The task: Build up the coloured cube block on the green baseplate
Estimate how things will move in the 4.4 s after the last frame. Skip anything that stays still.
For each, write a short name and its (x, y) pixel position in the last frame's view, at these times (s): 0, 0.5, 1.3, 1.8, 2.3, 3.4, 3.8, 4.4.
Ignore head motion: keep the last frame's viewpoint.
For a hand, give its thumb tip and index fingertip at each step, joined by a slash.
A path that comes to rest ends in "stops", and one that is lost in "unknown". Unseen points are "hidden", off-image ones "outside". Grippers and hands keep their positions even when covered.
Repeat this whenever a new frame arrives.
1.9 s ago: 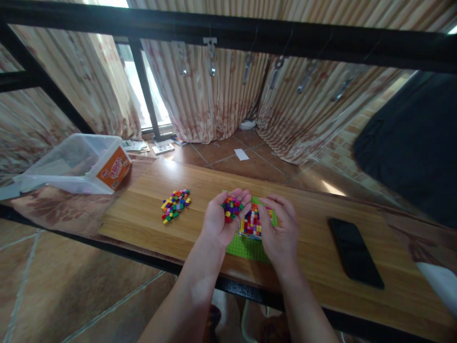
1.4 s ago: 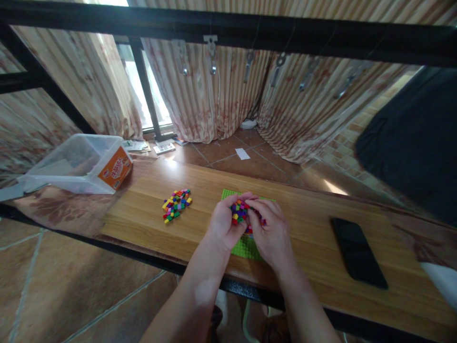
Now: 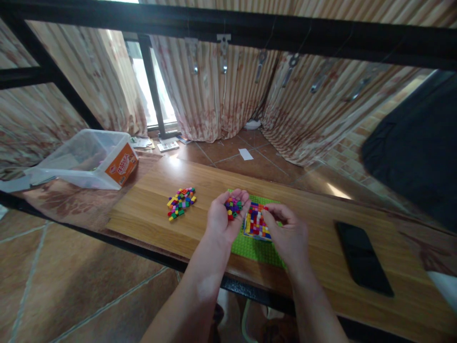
left hand: (231, 195)/(236, 191) (230, 194)/(235, 192) (230, 194)/(235, 191) (229, 194)/(235, 191) (229, 193)/(235, 192) (234, 192)/(243, 190) (240, 194)/(250, 194) (241, 195)/(247, 195)
right hand: (264, 211)/(262, 210) (262, 212)/(261, 207) (258, 215)/(254, 213) (257, 215)/(254, 214) (260, 213)/(259, 211) (263, 209)/(260, 208) (248, 214)/(241, 210) (242, 221)/(235, 220)

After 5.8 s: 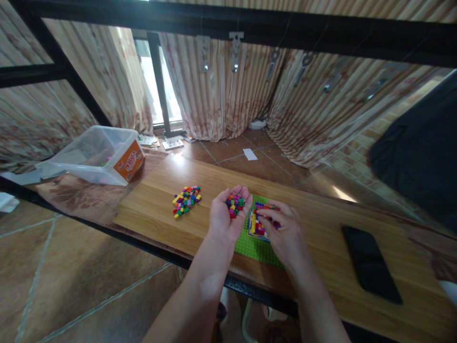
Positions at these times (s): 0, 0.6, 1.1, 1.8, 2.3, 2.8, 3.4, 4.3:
handful of small coloured cubes: (235, 205) (235, 205) (235, 208) (246, 207) (245, 209) (244, 209) (238, 206) (231, 206)
left hand: (232, 192)/(236, 189) (232, 192)/(236, 189) (233, 192)/(238, 191) (244, 191)/(256, 191) (244, 193)/(254, 192) (244, 193)/(254, 193) (237, 193)/(243, 191) (230, 191)/(235, 189)
right hand: (261, 215)/(256, 214) (261, 214)/(258, 211) (261, 213)/(260, 210) (260, 210)/(255, 202) (258, 212)/(252, 211) (258, 217)/(249, 211) (268, 212)/(263, 209) (258, 211)/(256, 213)

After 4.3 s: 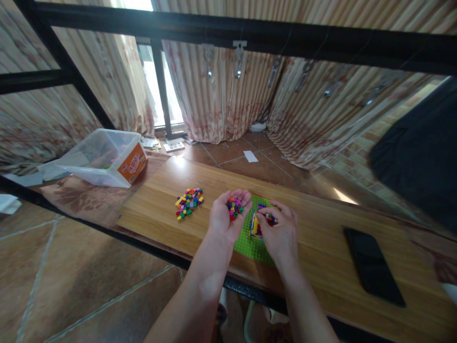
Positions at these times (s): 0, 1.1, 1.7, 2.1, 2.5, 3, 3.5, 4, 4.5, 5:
handful of small coloured cubes: (234, 209) (234, 207) (257, 211) (254, 210) (246, 207) (231, 201) stops
small green cube: hidden hidden hidden (266, 211) (271, 212) (255, 212) hidden hidden hidden hidden
left hand: (232, 194)/(238, 191) (232, 193)/(239, 192) (251, 193)/(264, 189) (251, 193)/(262, 186) (241, 191)/(251, 184) (227, 188)/(235, 180) (225, 188)/(233, 178) (225, 187)/(233, 180) stops
right hand: (261, 213)/(259, 215) (259, 236)/(264, 204) (278, 215)/(269, 211) (269, 215)/(262, 215) (274, 216)/(270, 216) (258, 214)/(250, 215) (255, 213)/(248, 214) (260, 223)/(250, 213) stops

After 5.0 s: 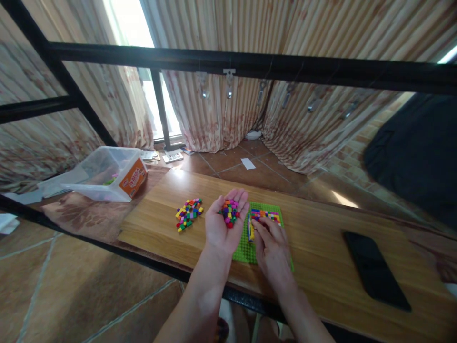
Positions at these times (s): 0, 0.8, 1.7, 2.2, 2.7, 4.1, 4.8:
handful of small coloured cubes: (230, 212) (247, 218) (232, 216) (232, 217) (232, 216) (242, 217) (247, 215)
left hand: (224, 197)/(234, 190) (245, 202)/(256, 197) (230, 205)/(235, 200) (231, 205)/(235, 200) (230, 205)/(235, 201) (239, 201)/(248, 199) (248, 202)/(256, 199)
right hand: (257, 232)/(250, 221) (256, 222)/(250, 223) (262, 223)/(256, 224) (260, 223)/(254, 224) (260, 223)/(257, 221) (252, 227)/(248, 225) (250, 231)/(246, 237)

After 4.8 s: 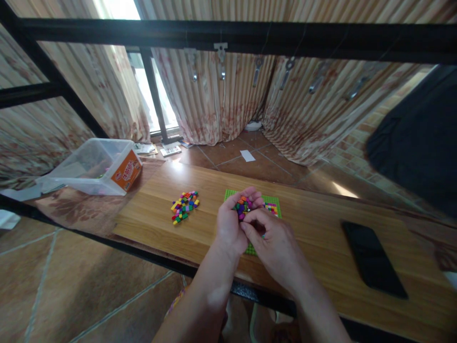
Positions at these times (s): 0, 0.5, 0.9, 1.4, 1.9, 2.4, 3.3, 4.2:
handful of small coloured cubes: (243, 207) (243, 207) (240, 209) (239, 209) (227, 206) (226, 206) (235, 207) (245, 211)
left hand: (243, 193)/(252, 189) (242, 194)/(251, 191) (238, 195)/(246, 191) (237, 195)/(245, 191) (222, 193)/(229, 187) (222, 193)/(229, 189) (229, 193)/(240, 190) (243, 196)/(254, 191)
right hand: (245, 222)/(241, 229) (247, 223)/(238, 223) (246, 227)/(237, 228) (250, 223)/(243, 222) (262, 215)/(257, 218) (258, 214)/(257, 215) (265, 209)/(264, 209) (255, 212)/(252, 213)

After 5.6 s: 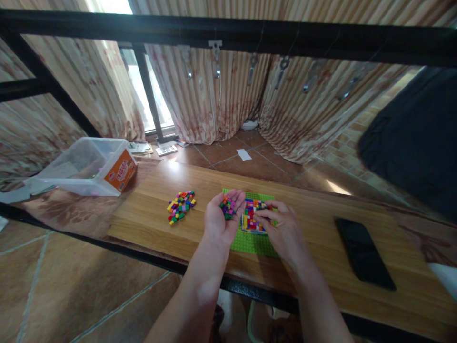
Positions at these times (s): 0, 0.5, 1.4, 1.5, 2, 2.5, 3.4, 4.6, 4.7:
handful of small coloured cubes: (228, 207) (226, 208) (237, 208) (240, 208) (243, 210) (227, 207) (229, 209) (247, 213) (245, 212)
left hand: (225, 195)/(231, 192) (225, 196)/(232, 192) (233, 194)/(245, 192) (235, 194)/(247, 192) (242, 195)/(253, 195) (223, 195)/(230, 192) (226, 196)/(233, 192) (244, 196)/(259, 194) (242, 196)/(257, 194)
right hand: (259, 215)/(253, 215) (256, 213)/(255, 213) (267, 208)/(265, 203) (259, 212)/(256, 210) (252, 214)/(247, 214) (263, 212)/(260, 214) (257, 213)/(261, 210) (261, 212)/(253, 208) (264, 210)/(259, 208)

